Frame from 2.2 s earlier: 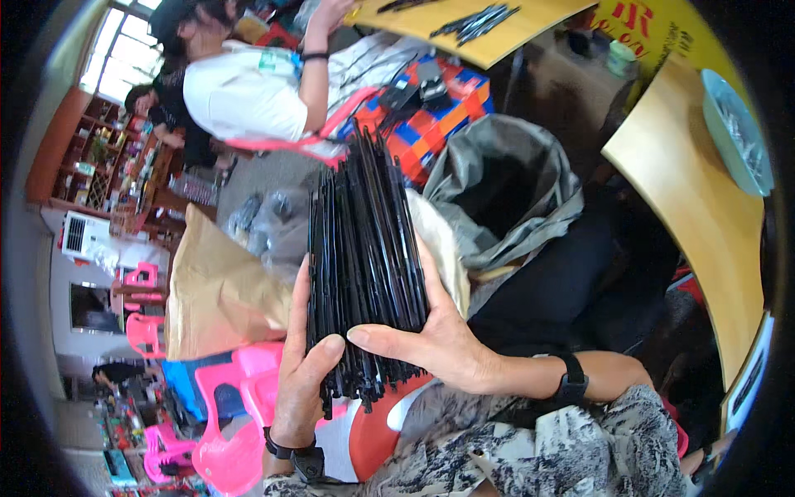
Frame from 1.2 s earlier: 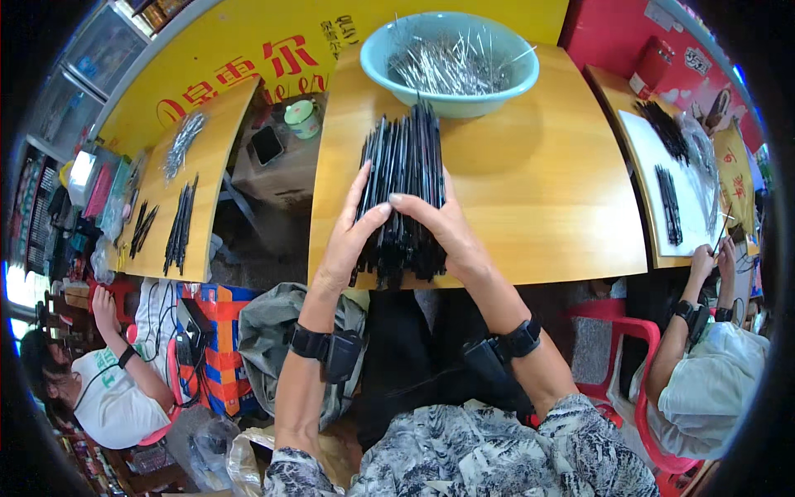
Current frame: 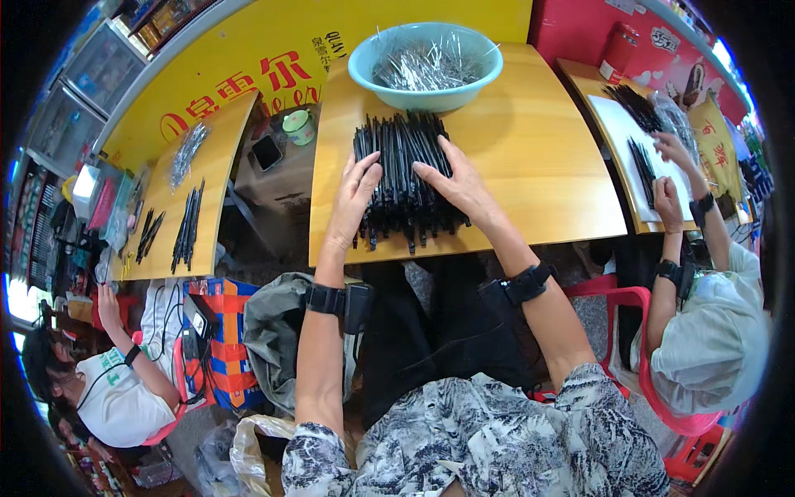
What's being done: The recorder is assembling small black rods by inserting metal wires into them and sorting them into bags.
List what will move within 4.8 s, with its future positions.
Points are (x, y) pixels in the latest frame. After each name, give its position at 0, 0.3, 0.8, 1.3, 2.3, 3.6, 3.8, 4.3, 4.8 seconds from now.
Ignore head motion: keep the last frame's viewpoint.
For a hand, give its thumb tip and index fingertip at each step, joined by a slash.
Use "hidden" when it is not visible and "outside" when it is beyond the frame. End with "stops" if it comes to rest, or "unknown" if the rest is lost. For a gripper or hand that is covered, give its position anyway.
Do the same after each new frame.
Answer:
left hand: (377, 169)/(375, 155) (361, 160)/(373, 149) (353, 163)/(359, 151) (336, 166)/(343, 153) (258, 462)/(272, 444) (329, 432)/(311, 414) (317, 421)/(306, 413) (328, 424)/(312, 419) (332, 441)/(309, 425)
right hand: (417, 170)/(448, 137) (435, 165)/(455, 140) (439, 173)/(458, 147) (453, 158)/(467, 137) (333, 459)/(330, 457) (359, 444)/(357, 436) (360, 443)/(360, 436) (358, 445)/(357, 437) (358, 462)/(356, 458)

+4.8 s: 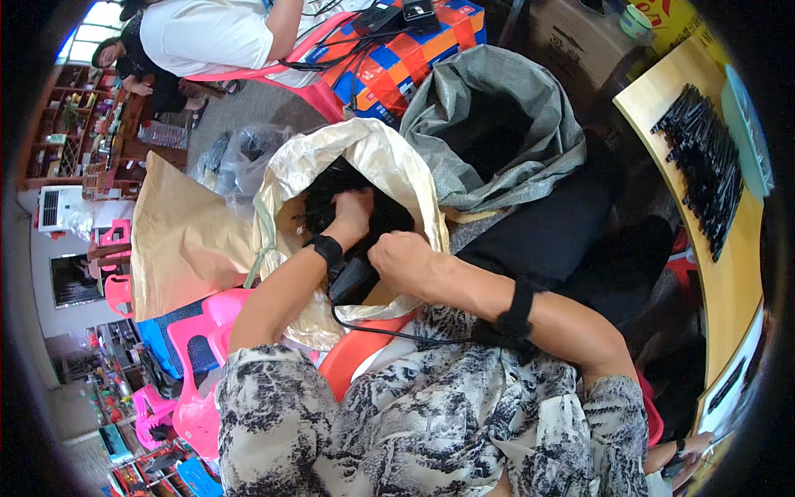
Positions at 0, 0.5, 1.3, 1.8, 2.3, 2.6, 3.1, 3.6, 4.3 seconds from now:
large bundle of black rods: (703, 164) (703, 164) (703, 164) (703, 164) (703, 164) (703, 164) (703, 164) (703, 164) (695, 137)
smaller bundle of black rods: (330, 199) (337, 243) (299, 230) (484, 11) (747, 239) (725, 247) (723, 229) (719, 221) (714, 197)
left hand: (363, 228)/(361, 195) (351, 259)/(345, 252) (315, 276)/(292, 236) (456, 97)/(447, 23) (726, 259)/(724, 213) (729, 273)/(710, 212) (718, 231)/(720, 214) (677, 94)/(667, 64) (682, 120)/(677, 102)
right hand: (385, 272)/(383, 265) (371, 213)/(357, 235) (283, 251)/(299, 220) (514, 15)/(464, 26) (756, 237)/(739, 211) (736, 231)/(723, 223) (731, 227)/(732, 223) (726, 219)/(735, 223) (718, 198)/(733, 203)

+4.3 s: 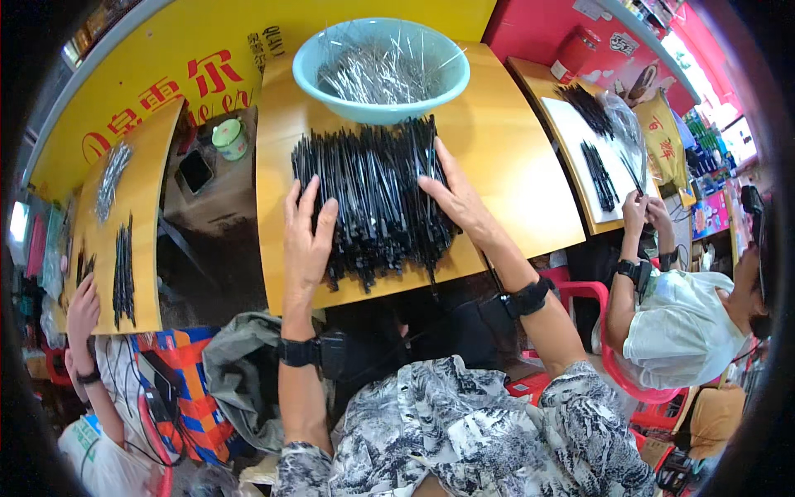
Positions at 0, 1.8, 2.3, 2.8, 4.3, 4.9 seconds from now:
smaller bundle of black rods: (420, 193) (435, 183) stops
hinged black rod: hidden (506, 140) (504, 222) (420, 232) (414, 232) (421, 227)
left hand: (331, 204)/(315, 181) (309, 239)/(307, 212) (491, 287)/(497, 274) (443, 275)/(444, 265) (425, 297)/(429, 287) (432, 304)/(438, 296)
right hand: (423, 180)/(440, 143) (519, 175)/(521, 174) (514, 249)/(500, 252) (472, 252)/(463, 240) (352, 105)/(360, 102) (379, 77)/(380, 76)

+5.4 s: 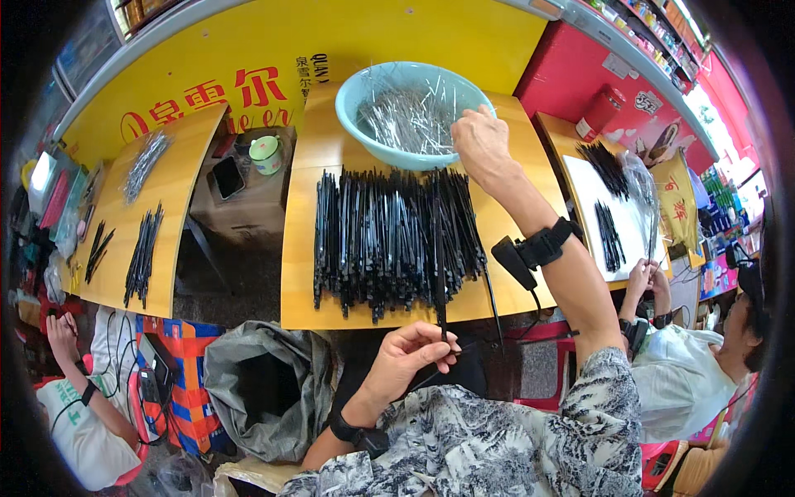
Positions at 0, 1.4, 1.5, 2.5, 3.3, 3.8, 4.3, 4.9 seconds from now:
hinged black rod: (440, 273) (420, 286) (419, 286) (421, 280) (469, 285) (471, 278) (495, 274) (538, 254)
thin metal wire: hidden (472, 259) (471, 260) (491, 268) (513, 260) (500, 258) hidden hidden
left hand: (443, 347)/(447, 340) (434, 328)/(432, 300) (433, 329)/(433, 301) (425, 311)/(425, 306) (470, 312)/(467, 307) (465, 303)/(468, 301) (496, 309)/(505, 310) (460, 296)/(468, 285)
right hand: (467, 140)/(464, 139) (466, 277)/(462, 280) (466, 278)/(462, 280) (504, 278)/(488, 273) (518, 264)/(506, 263) (495, 282)/(491, 275) (503, 282)/(492, 262) (493, 282)/(506, 281)

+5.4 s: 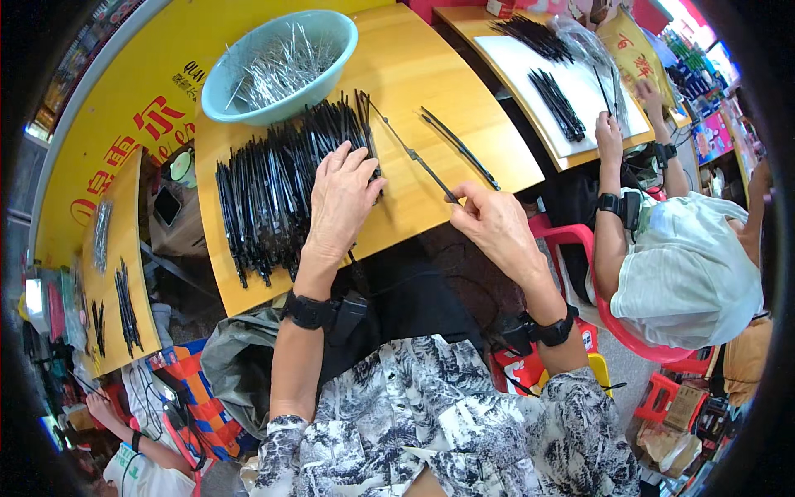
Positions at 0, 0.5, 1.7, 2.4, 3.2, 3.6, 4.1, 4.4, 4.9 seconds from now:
hinged black rod: (414, 154) (396, 151) (282, 258) (245, 226) (261, 198) (272, 195) (273, 199) (278, 204) (281, 204)
left hand: (381, 182)/(373, 164) (385, 166)/(389, 160) (310, 231)/(338, 220) (311, 275)/(314, 246) (332, 269)/(340, 238) (346, 269)/(357, 237) (347, 269)/(358, 238) (354, 272)/(364, 241) unknown
right hand: (458, 209)/(461, 200) (460, 220)/(457, 205) (348, 319)/(319, 303) (296, 126)/(305, 127) (303, 99)/(314, 85) (316, 71)/(320, 72) (309, 65)/(311, 64) (317, 73)/(318, 75) (291, 92)/(304, 83)

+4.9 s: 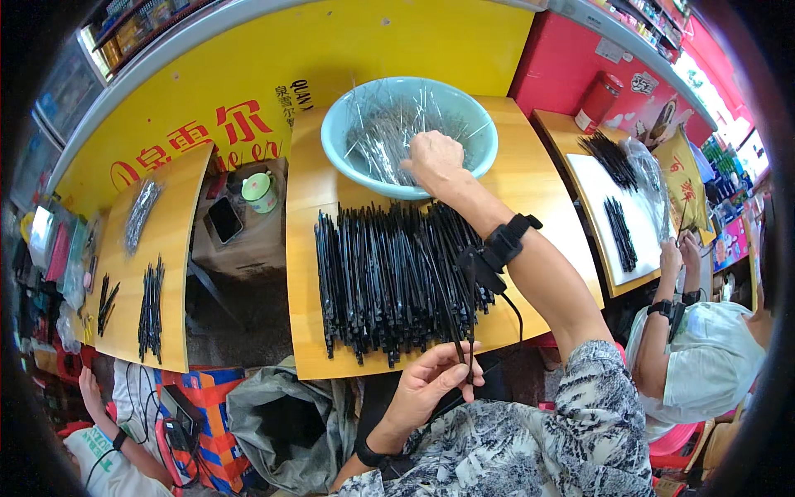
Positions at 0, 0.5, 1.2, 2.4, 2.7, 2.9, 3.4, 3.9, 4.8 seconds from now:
hinged black rod: (458, 311) (459, 311) (454, 317) (431, 342) (430, 334) (430, 337) (441, 356) (454, 359) (455, 360)
thin metal wire: hidden hidden (426, 103) (451, 150) (460, 187) (462, 198) (510, 321) (481, 362) (489, 342)
right hand: (410, 162)/(423, 157) (414, 158)/(418, 156) (413, 133)/(425, 140) (457, 169)/(466, 168) (465, 199)/(463, 192) (471, 223)/(468, 193) (520, 316)/(519, 314) (500, 347)/(493, 344) (500, 340)/(494, 340)

